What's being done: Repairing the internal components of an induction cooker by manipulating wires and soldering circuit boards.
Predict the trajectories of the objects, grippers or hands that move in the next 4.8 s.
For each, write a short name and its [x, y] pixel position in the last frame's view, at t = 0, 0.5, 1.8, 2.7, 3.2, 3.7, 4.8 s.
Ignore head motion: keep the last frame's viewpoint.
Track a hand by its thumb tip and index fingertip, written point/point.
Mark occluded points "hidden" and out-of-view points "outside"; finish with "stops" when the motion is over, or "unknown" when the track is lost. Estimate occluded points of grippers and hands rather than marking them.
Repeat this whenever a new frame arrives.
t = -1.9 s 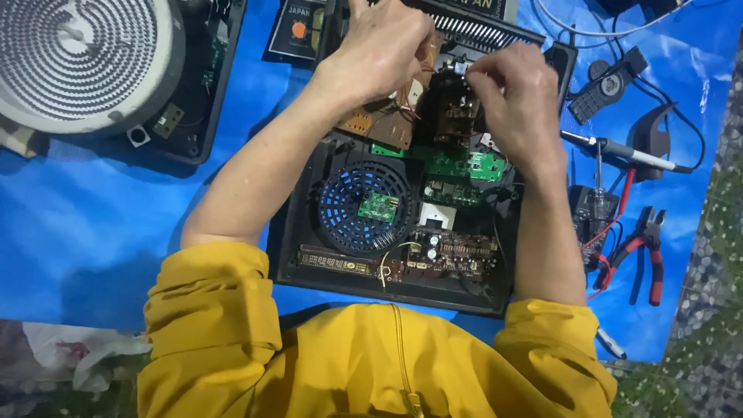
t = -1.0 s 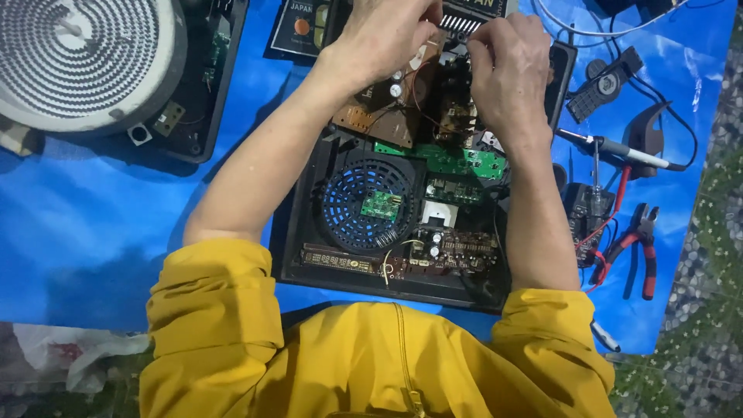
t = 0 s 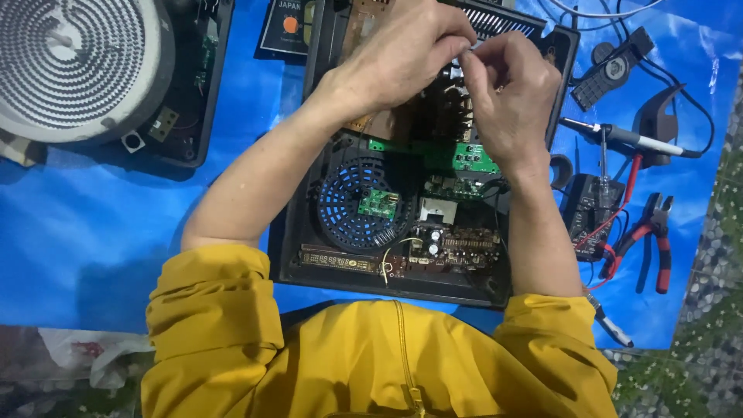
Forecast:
thin red wire: hidden hidden [418, 97] [398, 85] [403, 94] [403, 99] [404, 107]
thin black wire: hidden hidden hidden hidden hidden [413, 65] [413, 95]
left hand: [461, 43]/[470, 39] [455, 55]/[463, 39] [431, 11]/[436, 6] outside/[473, 3] [425, 29]/[451, 1] [411, 69]/[425, 31] [345, 115]/[345, 101]
right hand: [465, 53]/[473, 60] [477, 50]/[475, 17] [498, 38]/[497, 36] [460, 50]/[461, 46] [435, 93]/[438, 88] [439, 105]/[430, 95] [439, 90]/[441, 89]

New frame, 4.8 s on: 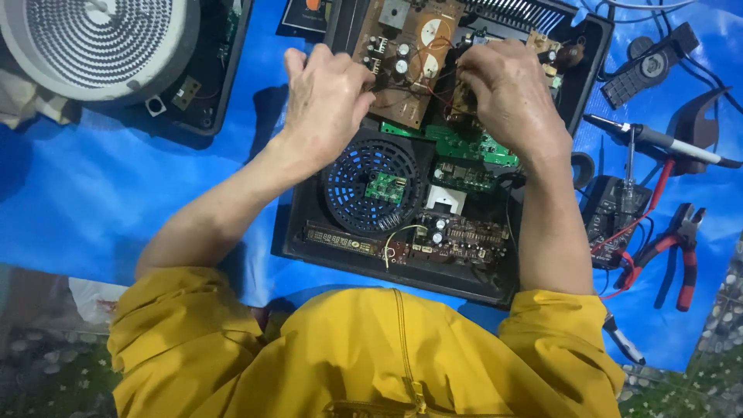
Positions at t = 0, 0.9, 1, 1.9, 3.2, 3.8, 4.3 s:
thin black wire: [439, 77] [442, 51] [442, 51] [445, 44] [470, 44] [440, 49] [443, 47]
left hand: [368, 94]/[369, 80] [394, 121]/[392, 121] [383, 117]/[388, 109] [440, 17]/[442, 13] [461, 41]/[478, 29] [433, 23]/[431, 24] [429, 24]/[445, 23]
right hand: [467, 72]/[468, 71] [471, 63]/[471, 62] [472, 62]/[477, 64] [469, 63]/[478, 68] [470, 59]/[473, 49] [468, 75]/[464, 70] [465, 65]/[465, 44]

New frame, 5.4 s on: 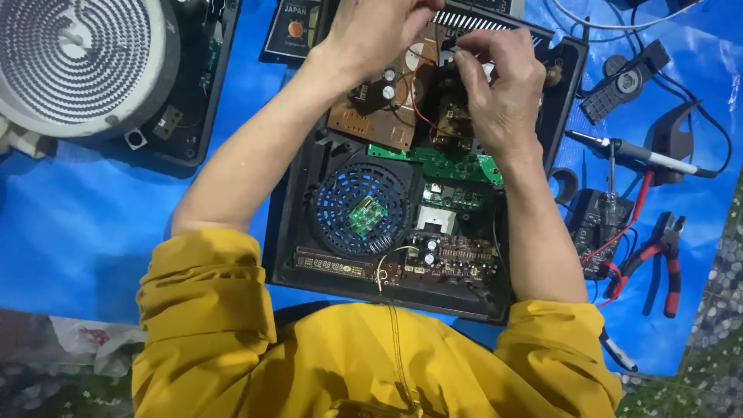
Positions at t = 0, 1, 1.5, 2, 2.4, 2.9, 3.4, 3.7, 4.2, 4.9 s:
left hand: [433, 16]/[436, 7] [426, 27]/[430, 23] [414, 54]/[427, 50] [424, 49]/[425, 46] [407, 45]/[426, 49] [407, 52]/[425, 59] [411, 56]/[422, 59] [410, 47]/[420, 50] [409, 49]/[421, 58] [410, 47]/[421, 58]
right hand: [462, 56]/[461, 43] [498, 43]/[497, 33] [438, 64]/[444, 54] [447, 53]/[447, 49] [448, 55]/[455, 60] [446, 60]/[451, 62] [445, 59]/[451, 65] [443, 60]/[449, 64] [444, 60]/[448, 61] [443, 58]/[447, 58]

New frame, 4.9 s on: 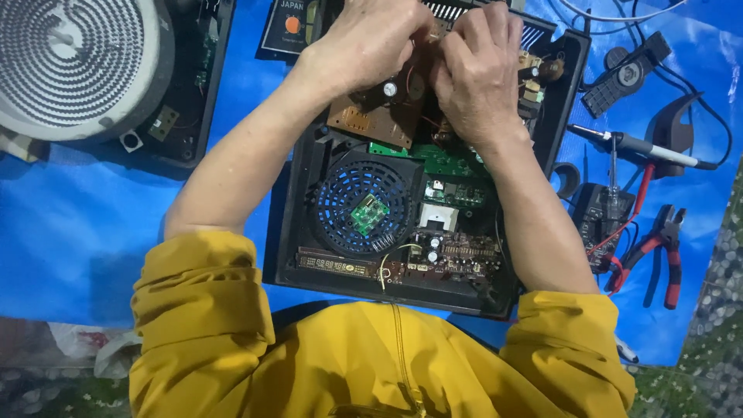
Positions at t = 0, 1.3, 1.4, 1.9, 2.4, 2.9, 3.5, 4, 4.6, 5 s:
thin red wire: [409, 88] [407, 90] [407, 90] [408, 92] [407, 97] [407, 98] [411, 98] [412, 96] [422, 114] hidden
red and black wire lead: hidden hidden hidden hidden hidden hidden hidden hidden [448, 142] [435, 153]
left hand: [408, 37]/[419, 49] [409, 34]/[419, 34] [405, 30]/[417, 29] [406, 32]/[414, 33] [410, 44]/[416, 43] [416, 56]/[423, 53] [403, 58]/[406, 58] [397, 52]/[400, 50] [385, 110]/[386, 111] [421, 141]/[418, 140]
right hand: [442, 49]/[445, 48] [435, 48]/[439, 46] [436, 48]/[440, 48] [440, 42]/[435, 37] [454, 54]/[454, 50] [445, 59]/[449, 56] [478, 27]/[481, 18] [506, 74]/[503, 67] [462, 148]/[460, 130] [445, 159]/[443, 147]

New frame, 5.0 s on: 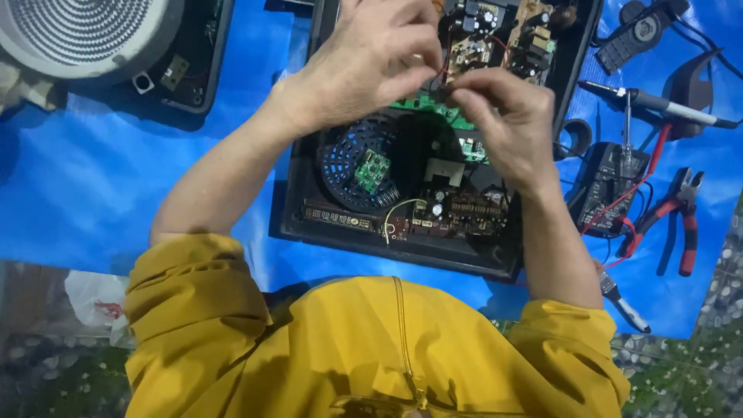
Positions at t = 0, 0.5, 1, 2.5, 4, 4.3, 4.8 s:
small green circuit board: [371, 171] [380, 174] [381, 175] [395, 169] stops
red and black wire lead: [443, 88] [503, 87] [521, 94] [506, 82] [516, 87] stops
left hand: [429, 73]/[425, 71] [364, 172]/[358, 151] [383, 170]/[380, 144] [468, 67]/[470, 56] [439, 77]/[454, 74] [431, 85]/[449, 76] [437, 58]/[445, 51]
right hand: [454, 98]/[452, 84] [523, 97]/[521, 85] [552, 84]/[545, 82] [525, 90]/[525, 84] [544, 91]/[545, 81] [542, 94]/[542, 85] [539, 88]/[543, 79]

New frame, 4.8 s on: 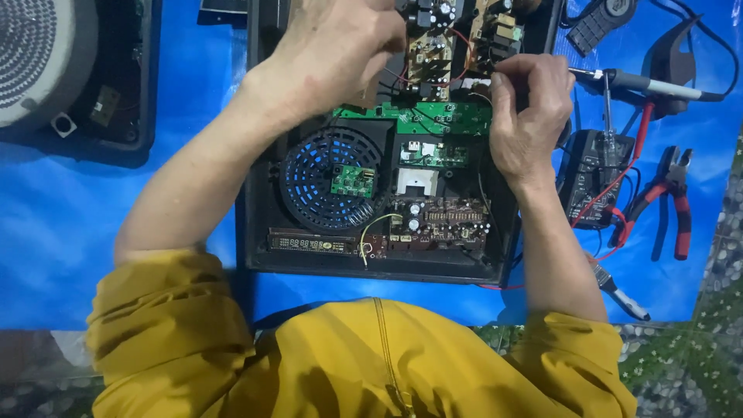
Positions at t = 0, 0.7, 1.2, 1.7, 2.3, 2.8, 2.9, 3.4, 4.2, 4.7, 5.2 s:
red and black wire lead: [474, 78] [474, 78] [468, 80] [468, 80] [472, 95] [461, 90] [461, 88] [465, 84] [460, 84] [453, 85] [448, 84]
left hand: [386, 58]/[392, 50] [401, 97]/[416, 73] [394, 95]/[409, 73] [393, 95]/[409, 74] [392, 97]/[410, 75] [403, 101]/[411, 73] [414, 102]/[412, 67] [401, 94]/[416, 67] [399, 115]/[418, 75] [392, 83]/[404, 80] [384, 86]/[400, 79]
right hand: [498, 79]/[501, 69] [501, 71]/[502, 64] [499, 79]/[504, 70] [513, 80]/[521, 69] [488, 100]/[488, 93] [478, 92]/[479, 88] [477, 90]/[481, 87] [485, 79]/[490, 78] [480, 86]/[484, 79] [473, 86]/[477, 87] [471, 89]/[462, 76]

